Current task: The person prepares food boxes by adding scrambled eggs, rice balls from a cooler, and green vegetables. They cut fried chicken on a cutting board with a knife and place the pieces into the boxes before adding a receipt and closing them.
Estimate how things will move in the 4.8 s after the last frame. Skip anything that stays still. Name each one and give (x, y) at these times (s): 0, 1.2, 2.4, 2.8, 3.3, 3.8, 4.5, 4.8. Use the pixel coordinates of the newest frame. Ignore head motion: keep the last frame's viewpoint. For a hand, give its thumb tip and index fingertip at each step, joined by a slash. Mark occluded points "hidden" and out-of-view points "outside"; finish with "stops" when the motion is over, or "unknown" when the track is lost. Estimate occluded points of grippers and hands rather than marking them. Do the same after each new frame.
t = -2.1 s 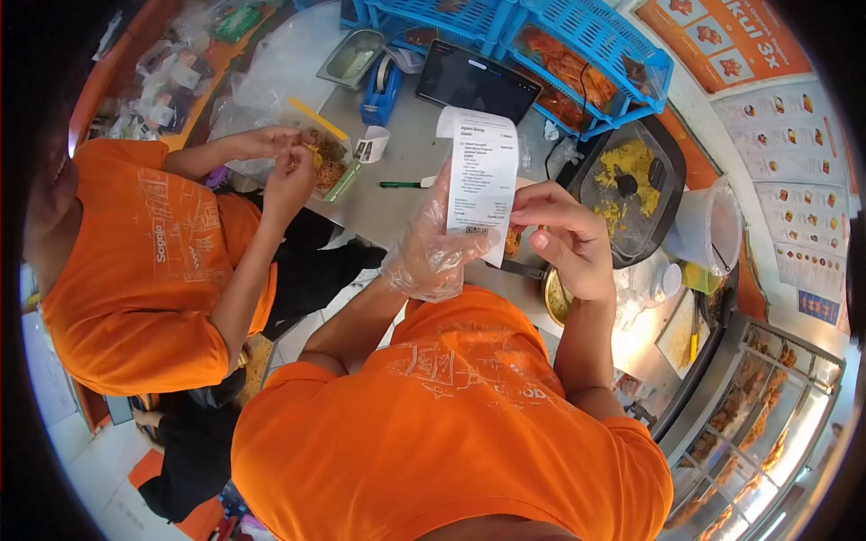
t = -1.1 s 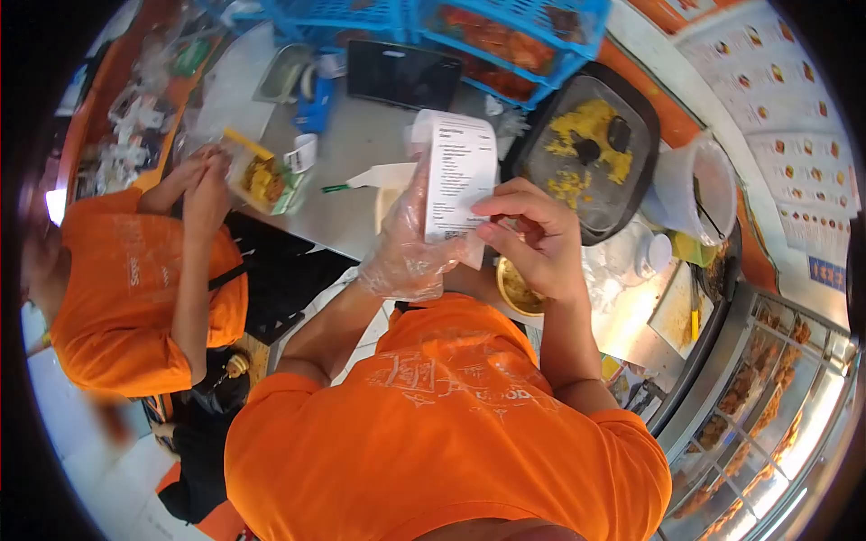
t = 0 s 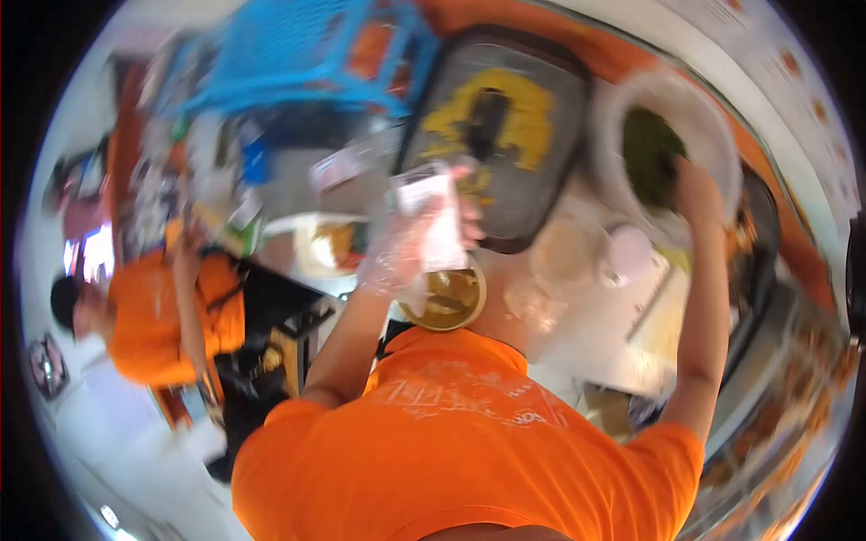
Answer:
white paper receipt: (433, 216) hidden (286, 172) stops
small clear plastic bag: hidden (382, 139) (259, 236) (251, 243) (246, 248) (256, 248) (243, 221) (257, 232)
left hand: (440, 194)/(460, 173) (299, 233)/(291, 208) (241, 235)/(252, 229) (246, 243)/(230, 212) (222, 255)/(237, 259) (247, 261)/(253, 258) (232, 226)/(240, 209) (256, 245)/(271, 215)
right hand: (682, 174)/(678, 164) (378, 153)/(382, 133) (268, 231)/(272, 225) (264, 251)/(268, 253) (264, 249)/(264, 252) (263, 256)/(269, 262) (254, 232)/(251, 237) (262, 252)/(263, 248)

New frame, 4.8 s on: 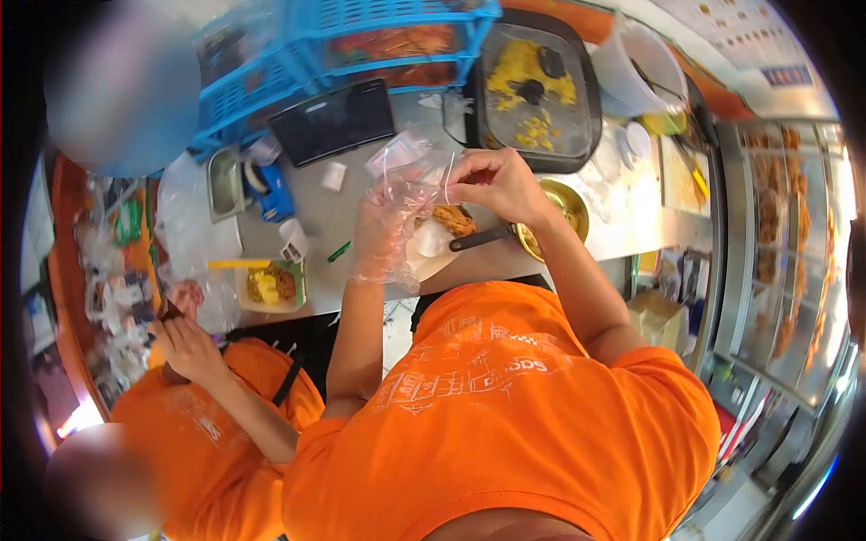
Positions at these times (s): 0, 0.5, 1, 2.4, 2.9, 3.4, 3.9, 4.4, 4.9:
small clear plastic bag: (422, 179) (568, 168) (616, 132) (655, 65) (662, 64) (650, 70) (695, 93) (494, 251) (396, 280)
long black spoon: hidden (697, 94) (686, 80) (712, 64) hidden hidden hidden hidden hidden
left hand: (425, 195)/(419, 166) (613, 182)/(612, 139) (662, 133)/(656, 108) (675, 72)/(664, 53) (671, 69)/(664, 42) (679, 73)/(678, 34) (660, 130)/(639, 111) (489, 255)/(495, 248) (351, 288)/(364, 284)
right hand: (456, 189)/(452, 185) (612, 174)/(606, 162) (666, 79)/(665, 76) (707, 80)/(702, 74) (684, 70)/(684, 62) (667, 65)/(667, 61) (704, 87)/(700, 81) (505, 233)/(499, 214) (387, 273)/(401, 283)

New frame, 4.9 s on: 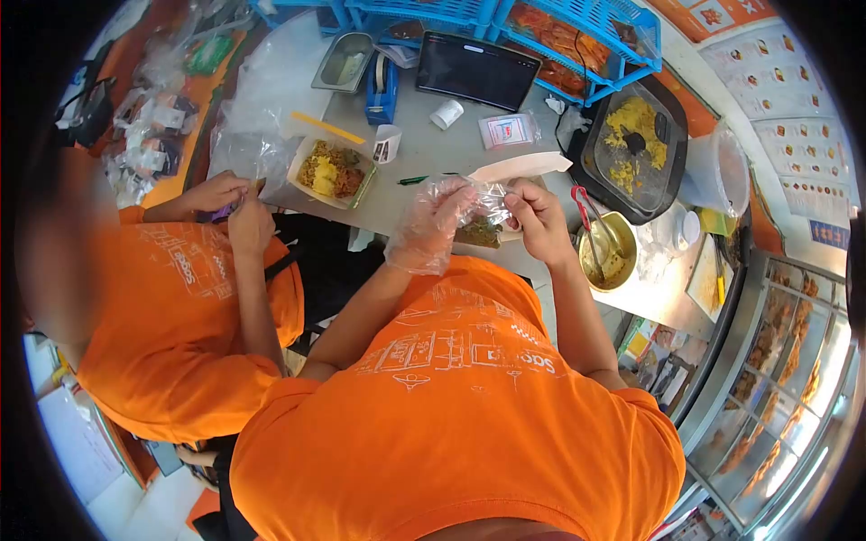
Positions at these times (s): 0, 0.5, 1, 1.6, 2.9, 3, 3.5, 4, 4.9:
small clear plastic bag: (484, 219) (493, 240) (490, 260) (487, 257) (555, 216) stops
black-rimmed glass pan lid: (633, 146) (633, 146) (633, 146) (633, 146) (633, 146) (633, 146) (633, 146) (640, 142) (656, 141)
round clear plastic lid: hidden hidden hidden hidden (669, 230) (666, 231) (690, 262) stops
left hand: (466, 191)/(477, 196) (499, 216)/(500, 218) (497, 237)/(494, 229) (500, 222)/(488, 234) (513, 201)/(519, 173) (525, 206)/(514, 194) (562, 133)/(558, 141) (588, 132)/(582, 148) (621, 136)/(615, 141)
right hand: (506, 197)/(510, 214) (514, 230)/(514, 244) (519, 247)/(516, 253) (511, 231)/(513, 229) (667, 212)/(662, 219) (663, 212)/(653, 218) (661, 223)/(669, 225) (670, 223)/(654, 219) (685, 221)/(676, 218)

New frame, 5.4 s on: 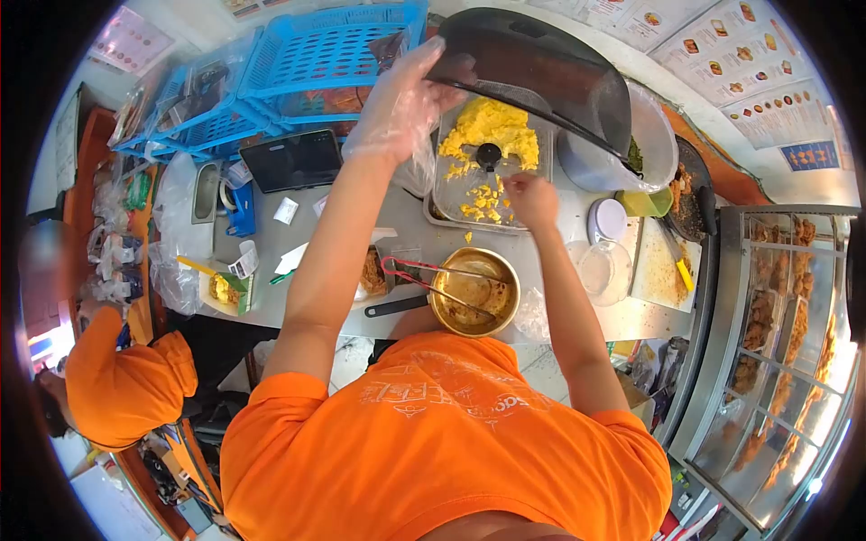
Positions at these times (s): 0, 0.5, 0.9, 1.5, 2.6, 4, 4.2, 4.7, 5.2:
black-rimmed glass pan lid: (530, 74) (557, 47) stops
short black scoop: (489, 158) (494, 160) (520, 162) (497, 163) (425, 179) (491, 182) stops
portion of scrambled egg: hidden hidden hidden (482, 169) (382, 197) (320, 284) stops
left hand: (437, 49)/(448, 44) (478, 21)/(459, 24) (483, 173)/(477, 164) (484, 168)/(476, 165) (382, 227)/(376, 212) (235, 316)/(239, 321) (194, 303)/(196, 305) (195, 331)/(191, 323) (225, 317)/(232, 326)
right hand: (506, 180)/(516, 182) (502, 183)/(508, 178) (520, 184)/(523, 180) (510, 184)/(507, 178) (424, 214)/(426, 206) (427, 206)/(440, 185) (294, 280)/(291, 273) (218, 319)/(223, 310) (256, 351)/(258, 340)

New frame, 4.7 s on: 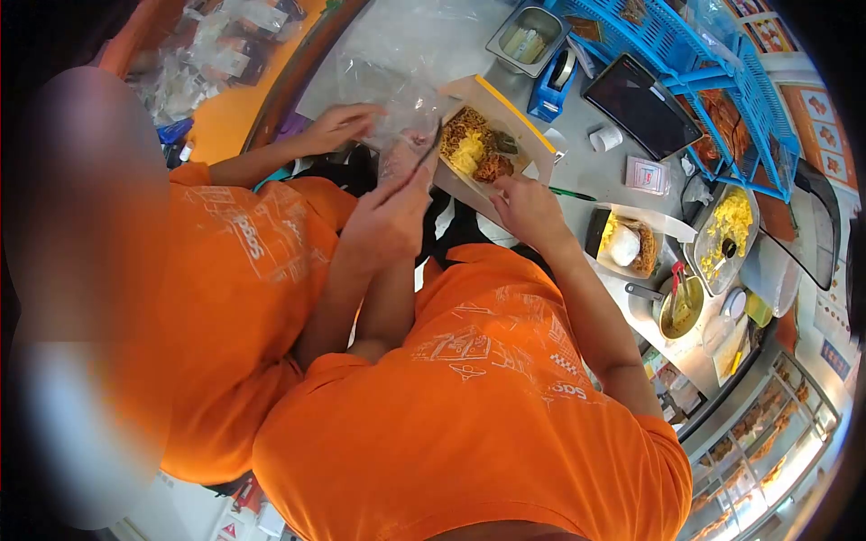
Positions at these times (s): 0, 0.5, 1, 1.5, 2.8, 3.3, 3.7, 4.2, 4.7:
red-handled metal tongs: (678, 288) (678, 288) (673, 272) (725, 301) (498, 152) (496, 160) (487, 187) (509, 173) (507, 156)
left hand: (431, 189)/(422, 172) (479, 194)/(472, 208) (640, 272)/(628, 270) (462, 187)/(452, 191) (445, 161)/(444, 162) (436, 157)/(437, 162) (425, 143)/(436, 162) stops
right hand: (495, 198)/(502, 191) (538, 270)/(538, 256) (680, 285)/(693, 271) (737, 321)/(753, 312) (479, 155)/(488, 143) (480, 164)/(489, 151) (474, 192)/(478, 174) (487, 166)/(494, 156) (491, 161)/(499, 148)

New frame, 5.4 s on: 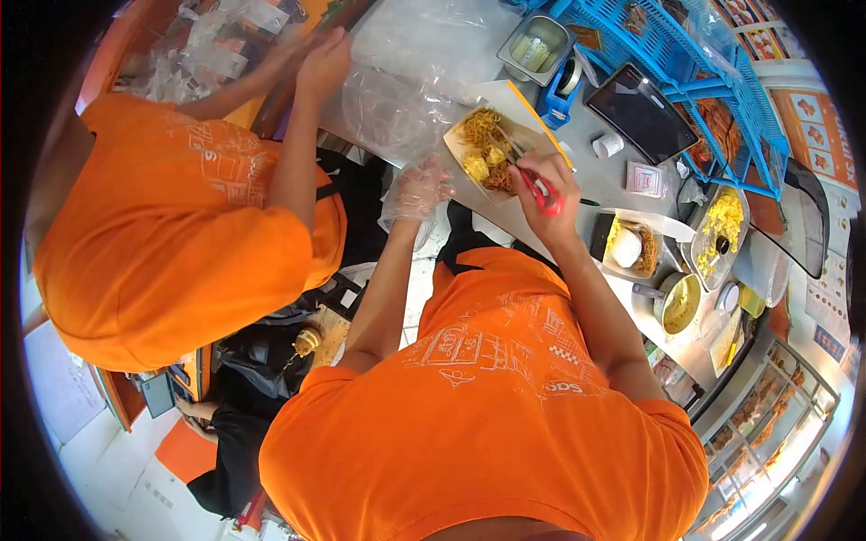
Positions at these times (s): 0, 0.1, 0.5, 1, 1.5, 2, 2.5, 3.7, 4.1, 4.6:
red-handled metal tongs: (528, 172) (511, 192) (522, 163) (518, 188) (524, 179) (529, 176) (529, 186) (698, 324) stops
left hand: (437, 156)/(442, 169) (432, 157)/(439, 170) (436, 161)/(443, 175) (436, 161)/(442, 176) (453, 168)/(457, 173) (456, 169)/(453, 176) (455, 171)/(458, 177) (667, 324)/(660, 306) (665, 306)/(647, 298) (609, 247)/(594, 244)
right hand: (514, 174)/(522, 163) (505, 197)/(507, 184) (512, 171)/(527, 159) (509, 196)/(517, 183) (513, 185)/(522, 173) (516, 180)/(524, 169) (514, 199)/(522, 182) (696, 337)/(698, 327) (701, 363)/(701, 361) (672, 256)/(667, 248)

